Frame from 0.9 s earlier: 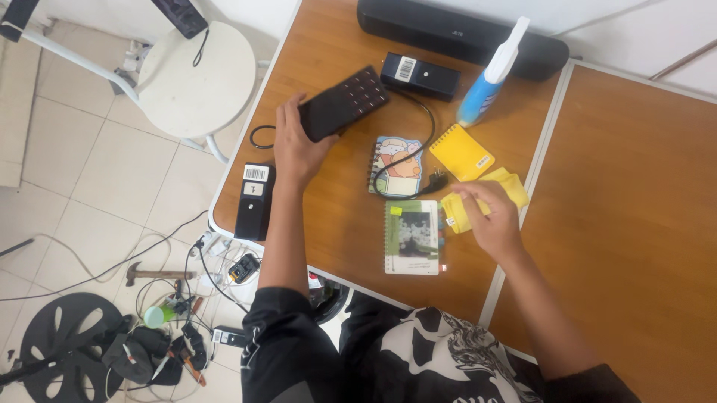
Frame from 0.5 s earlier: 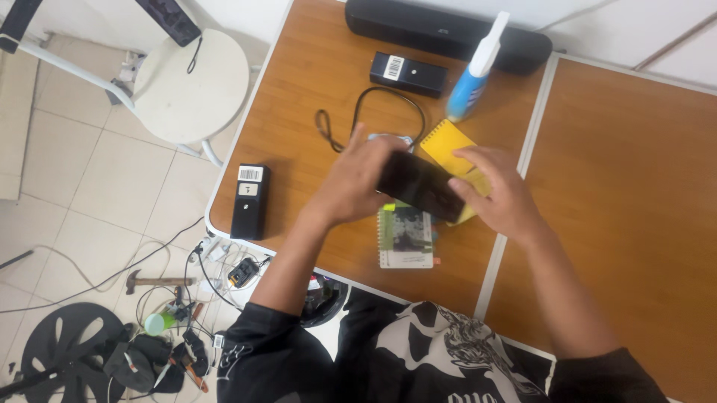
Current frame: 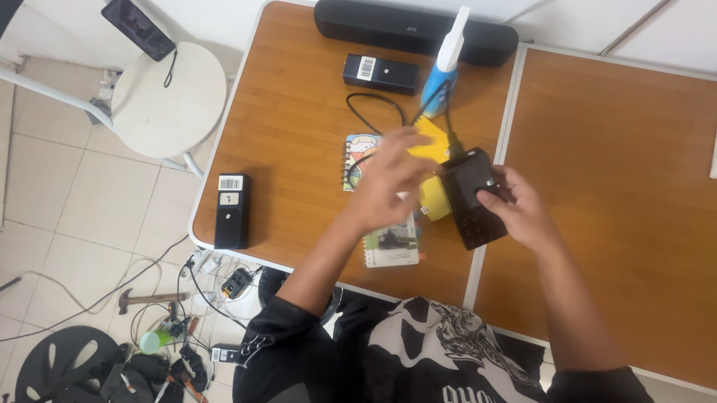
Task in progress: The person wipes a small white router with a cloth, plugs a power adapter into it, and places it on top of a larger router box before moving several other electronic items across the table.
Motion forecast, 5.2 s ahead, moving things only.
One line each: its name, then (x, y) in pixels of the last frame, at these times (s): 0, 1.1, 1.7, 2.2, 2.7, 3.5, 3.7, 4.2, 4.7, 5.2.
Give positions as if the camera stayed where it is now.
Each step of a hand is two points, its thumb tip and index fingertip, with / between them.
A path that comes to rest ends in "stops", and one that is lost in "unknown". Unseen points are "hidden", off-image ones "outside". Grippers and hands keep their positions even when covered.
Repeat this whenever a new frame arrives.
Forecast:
black multi-port USB charger with power cord: (474, 198) (509, 219) outside (633, 266) (604, 266) (610, 252) (602, 252) (584, 261) (594, 248) (582, 246)
left hand: (410, 181)/(432, 168) (343, 153)/(340, 148) (544, 150)/(546, 144) (533, 174)/(534, 164) (514, 194)/(518, 182) (598, 201)/(601, 205) (600, 210)/(597, 205) (588, 203)/(575, 203) (595, 203)/(596, 200) (579, 192)/(577, 195)
right hand: (480, 194)/(481, 171) (521, 230)/(526, 195) outside (645, 260)/(656, 245) (623, 256)/(625, 237) (620, 251)/(632, 229) (606, 247)/(629, 230) (571, 244)/(592, 249) (582, 238)/(606, 238) (571, 232)/(594, 234)

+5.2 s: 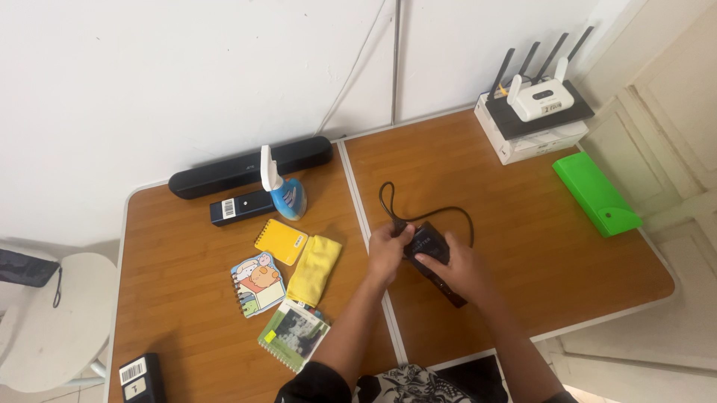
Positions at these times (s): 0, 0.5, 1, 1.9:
black multi-port USB charger with power cord: (437, 263) (441, 265) (471, 251) (477, 252)
left hand: (411, 227)/(415, 228) (410, 230)/(413, 231) (424, 253)/(409, 235) (427, 261)/(421, 250)
right hand: (418, 257)/(440, 250) (421, 260)/(441, 249) (444, 267)/(458, 241) (451, 267)/(463, 242)

